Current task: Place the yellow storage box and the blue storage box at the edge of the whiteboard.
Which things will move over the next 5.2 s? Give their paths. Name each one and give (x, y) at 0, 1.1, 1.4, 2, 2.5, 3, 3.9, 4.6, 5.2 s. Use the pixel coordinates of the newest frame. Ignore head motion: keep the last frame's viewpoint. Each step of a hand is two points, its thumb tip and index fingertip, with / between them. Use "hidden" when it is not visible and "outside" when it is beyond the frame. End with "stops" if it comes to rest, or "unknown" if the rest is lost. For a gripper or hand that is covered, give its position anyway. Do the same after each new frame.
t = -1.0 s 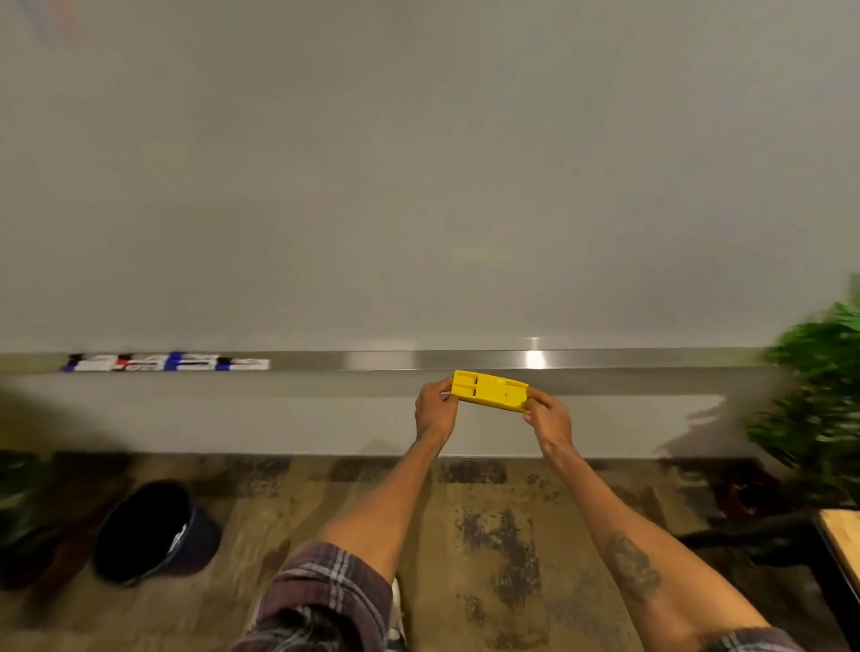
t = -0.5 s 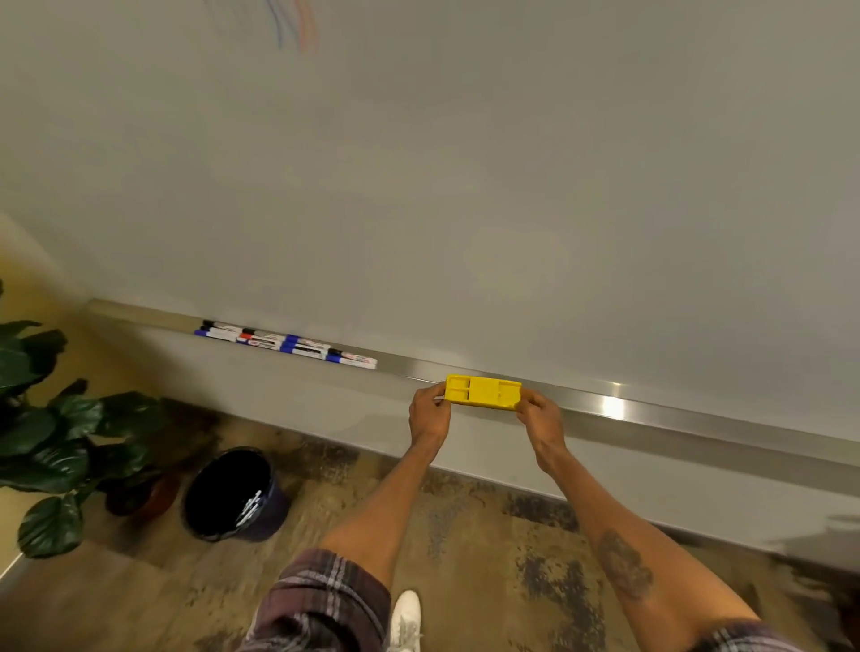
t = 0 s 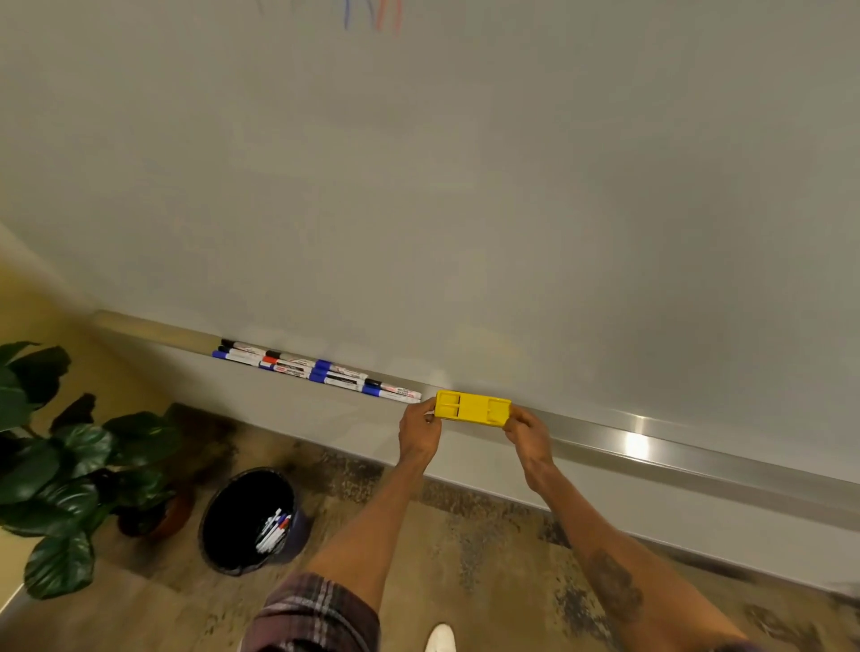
yellow storage box: (472, 409) (453, 402) stops
left hand: (428, 420)/(444, 406) (426, 404)/(426, 394) (430, 405)/(423, 391) (523, 428)/(519, 414) (764, 509)/(748, 484) outside outside outside outside
right hand: (500, 421)/(493, 409) (474, 408)/(467, 409) (480, 413)/(474, 415) (556, 438)/(566, 424) (800, 520)/(805, 498) outside outside outside outside

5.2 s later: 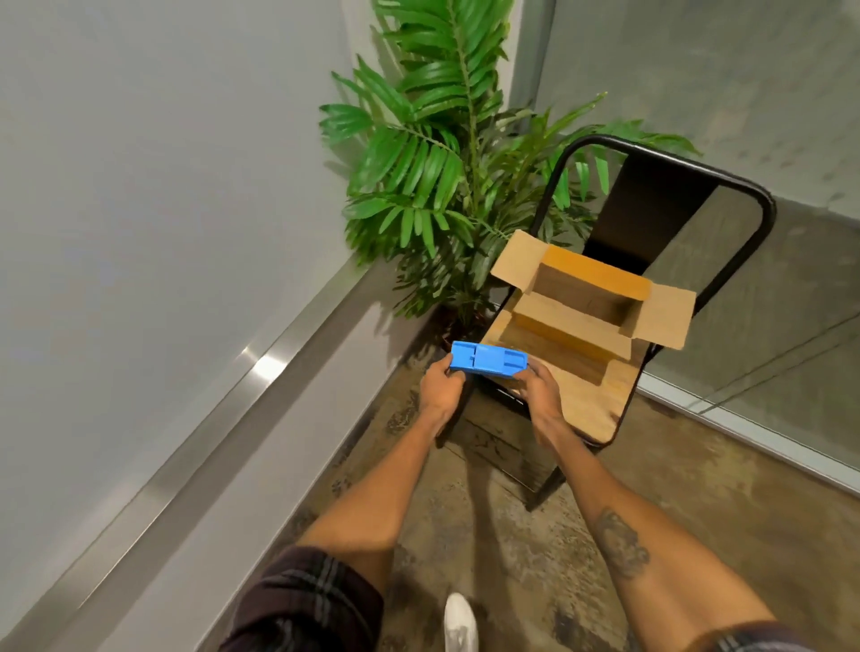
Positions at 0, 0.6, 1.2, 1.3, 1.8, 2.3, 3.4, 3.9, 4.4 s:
blue storage box: (488, 359) (282, 423) outside outside outside outside outside outside outside
left hand: (454, 379)/(449, 359) (233, 477)/(245, 456) outside outside outside outside outside outside outside
right hand: (513, 376)/(510, 360) (300, 433)/(307, 408) outside outside outside outside outside outside outside

